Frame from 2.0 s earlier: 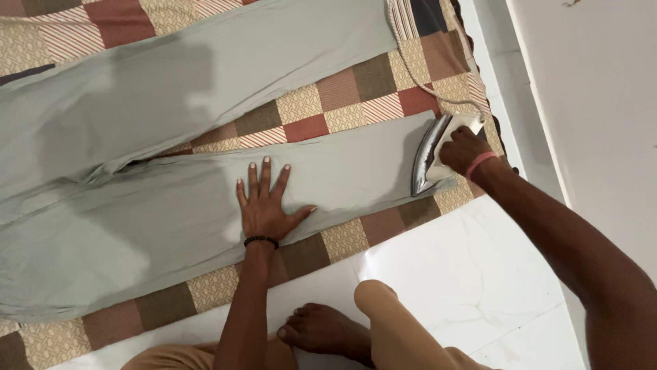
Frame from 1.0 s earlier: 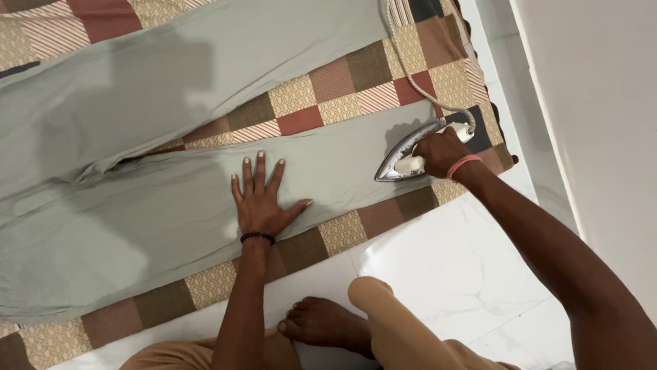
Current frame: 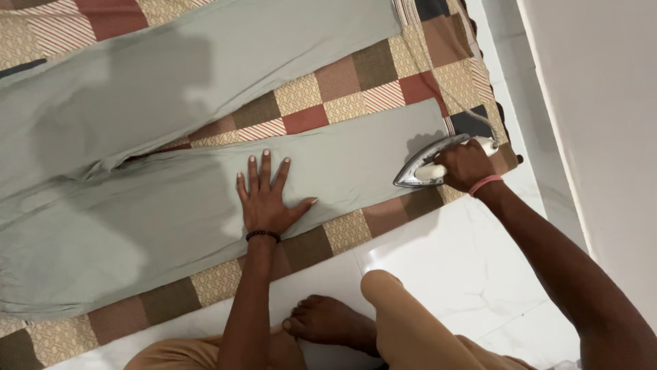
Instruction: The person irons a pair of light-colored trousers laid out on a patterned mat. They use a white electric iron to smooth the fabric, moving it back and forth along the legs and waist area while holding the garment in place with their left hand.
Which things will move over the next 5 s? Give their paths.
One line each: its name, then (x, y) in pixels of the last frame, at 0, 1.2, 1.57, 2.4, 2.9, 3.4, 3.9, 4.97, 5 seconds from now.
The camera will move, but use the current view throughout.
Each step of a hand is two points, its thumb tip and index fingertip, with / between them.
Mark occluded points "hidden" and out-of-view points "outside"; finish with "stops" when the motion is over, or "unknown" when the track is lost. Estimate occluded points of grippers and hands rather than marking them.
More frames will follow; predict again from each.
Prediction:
white electric iron: (440, 163) (419, 173) (445, 158) (426, 167) (427, 155) (412, 146) (405, 133) stops
right hand: (444, 173)/(436, 166) (419, 179)/(414, 176) (446, 166)/(439, 162) (424, 176)/(420, 172) (429, 154)/(416, 151) (421, 153)/(407, 151) (413, 135)/(400, 135) (400, 135)/(400, 129) (403, 133)/(402, 129)

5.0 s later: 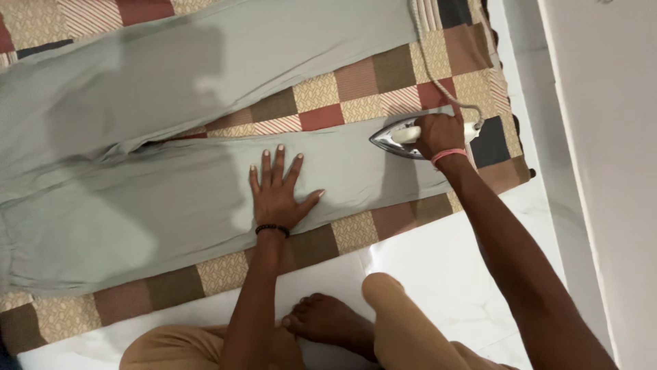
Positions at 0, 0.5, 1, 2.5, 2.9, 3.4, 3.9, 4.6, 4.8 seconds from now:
white electric iron: (421, 135) (389, 141) (411, 148) (359, 143) (368, 141) (378, 139) (358, 144) (339, 163) (351, 168)
left hand: (322, 194)/(300, 156) (319, 192)/(296, 154) (295, 187)/(262, 148) (287, 191)/(256, 153) stops
right hand: (416, 136)/(416, 132) (377, 142)/(384, 134) (406, 145)/(413, 135) (359, 146)/(364, 136) (370, 140)/(371, 131) (378, 137)/(379, 130) (356, 151)/(366, 142) (342, 166)/(350, 158) (351, 173)/(356, 169)

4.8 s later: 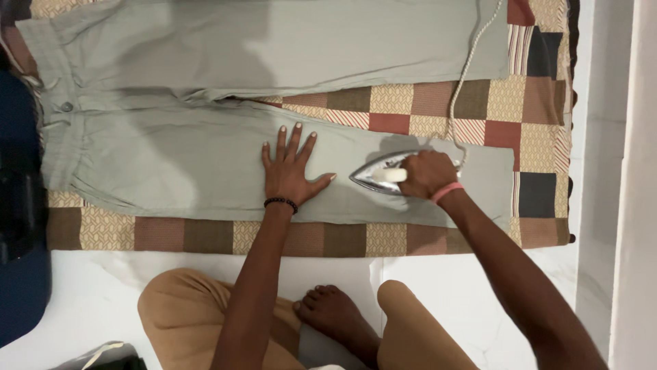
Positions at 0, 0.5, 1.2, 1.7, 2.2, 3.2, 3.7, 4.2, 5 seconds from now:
white electric iron: (399, 174) (425, 188) (430, 200) (380, 204) (427, 204) (384, 204) (392, 204) (359, 209) (411, 194)
left hand: (333, 176)/(313, 134) (333, 176)/(312, 134) (333, 177)/(312, 135) (331, 177)/(312, 135) (332, 176)/(313, 135) (329, 175)/(312, 137) (325, 171)/(310, 136) (324, 171)/(310, 138) (246, 163)/(227, 135)
right hand: (399, 179)/(403, 176) (427, 197)/(427, 190) (431, 205)/(434, 200) (382, 219)/(388, 211) (427, 217)/(434, 212) (383, 222)/(389, 209) (390, 218)/(395, 207) (359, 219)/(365, 213) (402, 193)/(409, 180)

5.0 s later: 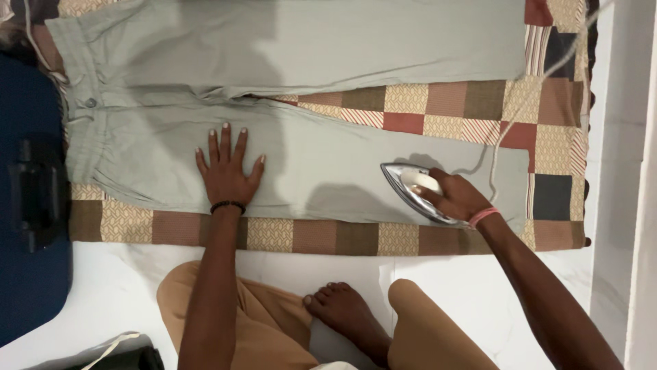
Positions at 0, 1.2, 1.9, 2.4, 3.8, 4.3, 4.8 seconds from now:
white electric iron: (426, 193) (401, 156) (437, 150) (431, 184) (314, 215) (239, 222) (210, 215)
left hand: (262, 158)/(244, 131) (258, 158)/(240, 130) (258, 158)/(241, 129) (259, 159)/(240, 130) (117, 182)/(83, 173) (112, 185)/(83, 169) (106, 189)/(81, 170)
right hand: (416, 191)/(423, 179) (393, 138)/(408, 140) (431, 129)/(448, 132) (413, 192)/(426, 180) (312, 228)/(310, 208) (226, 234)/(229, 213) (192, 231)/(203, 209)

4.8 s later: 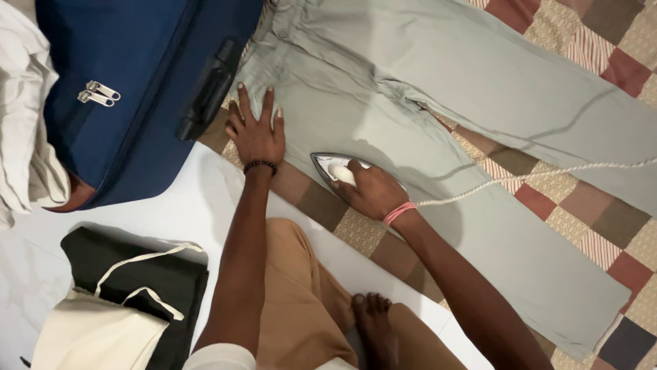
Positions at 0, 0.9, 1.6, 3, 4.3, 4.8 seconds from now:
white electric iron: (355, 180) (326, 154) (302, 120) (310, 102) (322, 89) (313, 80)
left hand: (279, 114)/(270, 89) (253, 117)/(249, 87) (253, 117)/(252, 84) (261, 110)/(249, 82) stops
right hand: (338, 185)/(349, 171) (307, 157)/(325, 147) (287, 112)/(310, 107) (294, 87)/(319, 85) (305, 75)/(328, 71) (295, 64)/(320, 58)

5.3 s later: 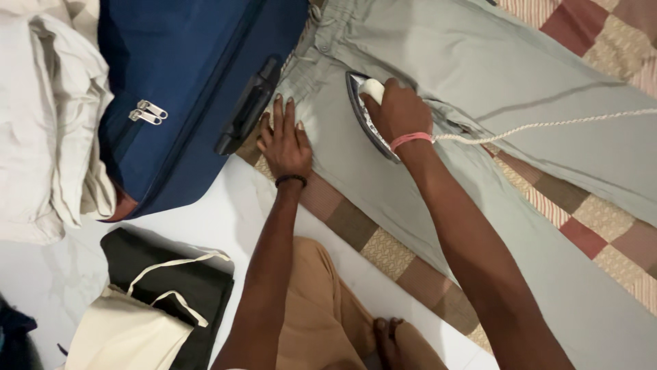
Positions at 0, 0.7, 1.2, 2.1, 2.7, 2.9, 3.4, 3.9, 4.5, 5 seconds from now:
white electric iron: (378, 113) (377, 106) (417, 128) (455, 160) (484, 186) (492, 192) (508, 208) (520, 220) (540, 243) (573, 275)
right hand: (362, 96)/(387, 97) (360, 93)/(386, 90) (400, 116)/(427, 121) (443, 146)/(468, 152) (472, 175)/(496, 177) (480, 184)/(501, 187) (495, 201)/(517, 200) (508, 213)/(531, 212) (527, 238)/(546, 233) (560, 280)/(575, 269)

